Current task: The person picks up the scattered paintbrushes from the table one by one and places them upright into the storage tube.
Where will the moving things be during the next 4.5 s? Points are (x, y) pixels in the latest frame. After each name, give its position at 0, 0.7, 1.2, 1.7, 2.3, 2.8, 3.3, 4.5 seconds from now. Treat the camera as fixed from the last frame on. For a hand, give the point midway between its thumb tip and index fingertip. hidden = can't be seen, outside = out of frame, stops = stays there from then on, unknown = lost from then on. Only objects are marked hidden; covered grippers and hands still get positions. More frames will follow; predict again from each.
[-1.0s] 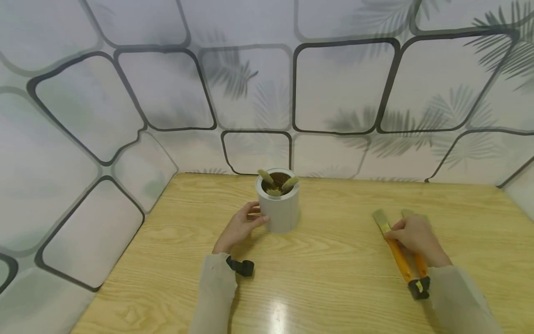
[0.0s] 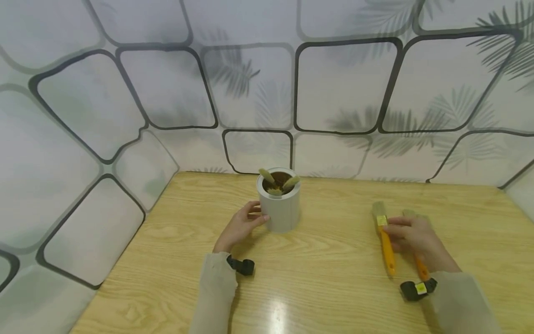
orange-handled paintbrush: (385, 239) (381, 230) (376, 220) (371, 215) (368, 204) (360, 195) (354, 187) (333, 174)
right hand: (384, 225) (380, 215) (377, 207) (376, 203) (374, 195) (365, 188) (358, 182) (340, 174)

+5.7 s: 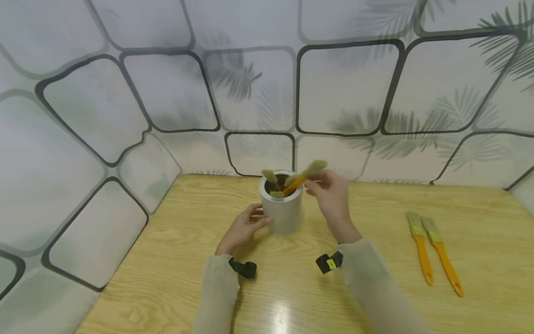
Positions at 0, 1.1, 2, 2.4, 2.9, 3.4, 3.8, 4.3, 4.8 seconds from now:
orange-handled paintbrush: (300, 180) (291, 183) (280, 179) stops
right hand: (306, 179) (296, 185) (312, 186) (336, 192) (359, 200) (380, 207) (393, 212) (409, 219) (421, 224)

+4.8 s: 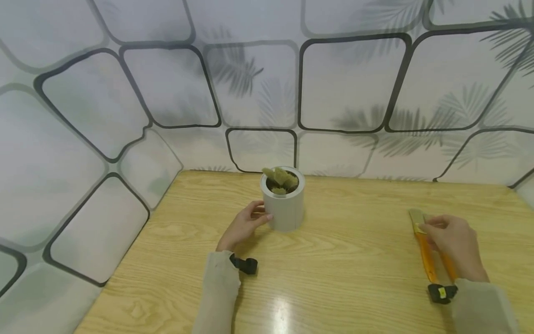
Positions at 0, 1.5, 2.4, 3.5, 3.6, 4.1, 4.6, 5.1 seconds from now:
orange-handled paintbrush: (424, 245) (408, 249) (410, 236) (394, 222) (391, 219) (378, 212) (371, 202) (363, 189)
right hand: (425, 223) (409, 233) (407, 219) (395, 210) (394, 209) (385, 202) (379, 195) (372, 185)

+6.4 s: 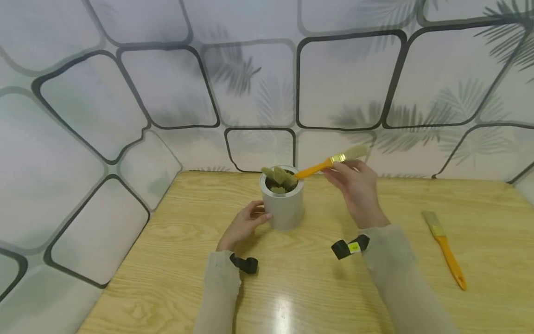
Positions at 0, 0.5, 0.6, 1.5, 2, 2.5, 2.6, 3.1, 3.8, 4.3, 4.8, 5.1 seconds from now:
orange-handled paintbrush: (330, 163) (310, 161) (307, 161) (278, 168) stops
right hand: (334, 164) (315, 158) (312, 158) (295, 164) (327, 170) (348, 181) (351, 183) (368, 192) (403, 206) (425, 211) (451, 217) (454, 224)

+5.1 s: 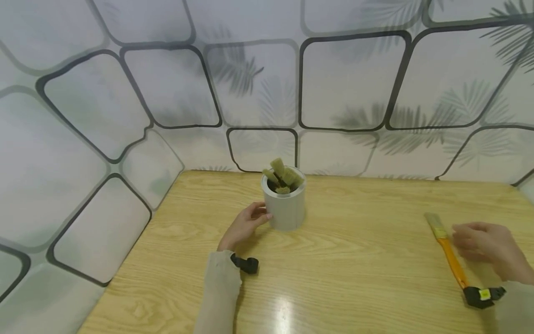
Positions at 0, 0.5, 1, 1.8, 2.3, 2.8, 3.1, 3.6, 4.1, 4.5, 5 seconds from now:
orange-handled paintbrush: (449, 251) (444, 252) (444, 252) (439, 239) (430, 230) (420, 218) (411, 208) (394, 196) (374, 188) (367, 179) (360, 167)
right hand: (457, 227) (442, 234) (440, 236) (431, 224) (433, 215) (426, 207) (416, 200) (400, 188) (383, 181) (374, 175) (367, 169)

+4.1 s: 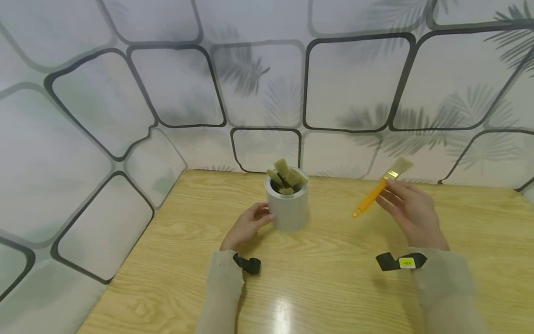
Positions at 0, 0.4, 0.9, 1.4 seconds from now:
orange-handled paintbrush: (381, 186) (374, 178) (366, 169) (356, 166)
right hand: (387, 181) (379, 176) (371, 169) (362, 169)

